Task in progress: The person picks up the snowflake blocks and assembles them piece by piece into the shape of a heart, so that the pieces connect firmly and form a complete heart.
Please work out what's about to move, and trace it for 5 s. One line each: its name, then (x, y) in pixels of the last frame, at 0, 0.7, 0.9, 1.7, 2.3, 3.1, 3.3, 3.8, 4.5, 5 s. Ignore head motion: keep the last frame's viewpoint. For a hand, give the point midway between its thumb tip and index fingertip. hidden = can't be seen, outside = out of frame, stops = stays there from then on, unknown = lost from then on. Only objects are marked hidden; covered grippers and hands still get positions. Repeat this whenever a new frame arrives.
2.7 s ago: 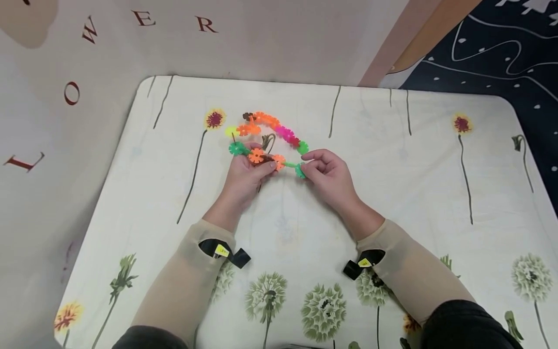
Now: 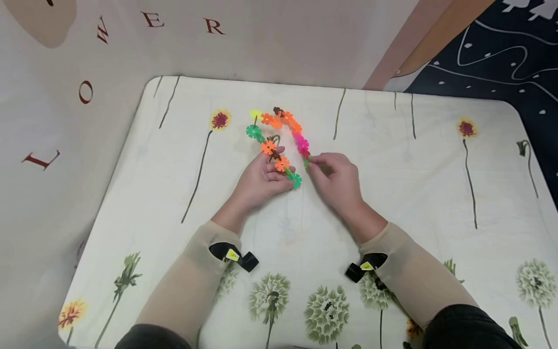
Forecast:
multicolored snowflake block assembly: (280, 142) (285, 140) (283, 139) (288, 134) (291, 134) (299, 134) (302, 135) (304, 135) stops

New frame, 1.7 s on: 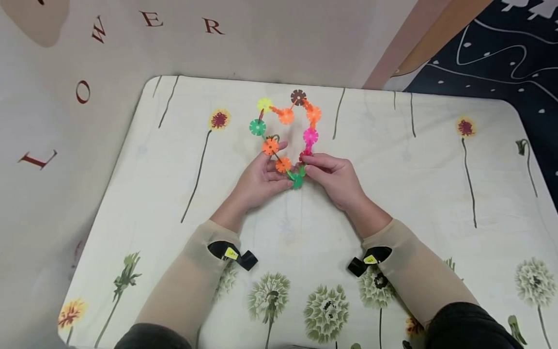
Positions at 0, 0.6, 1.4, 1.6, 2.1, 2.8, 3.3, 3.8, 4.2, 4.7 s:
multicolored snowflake block assembly: (287, 134) (291, 133) (298, 134) (301, 134) (304, 135) (303, 137) stops

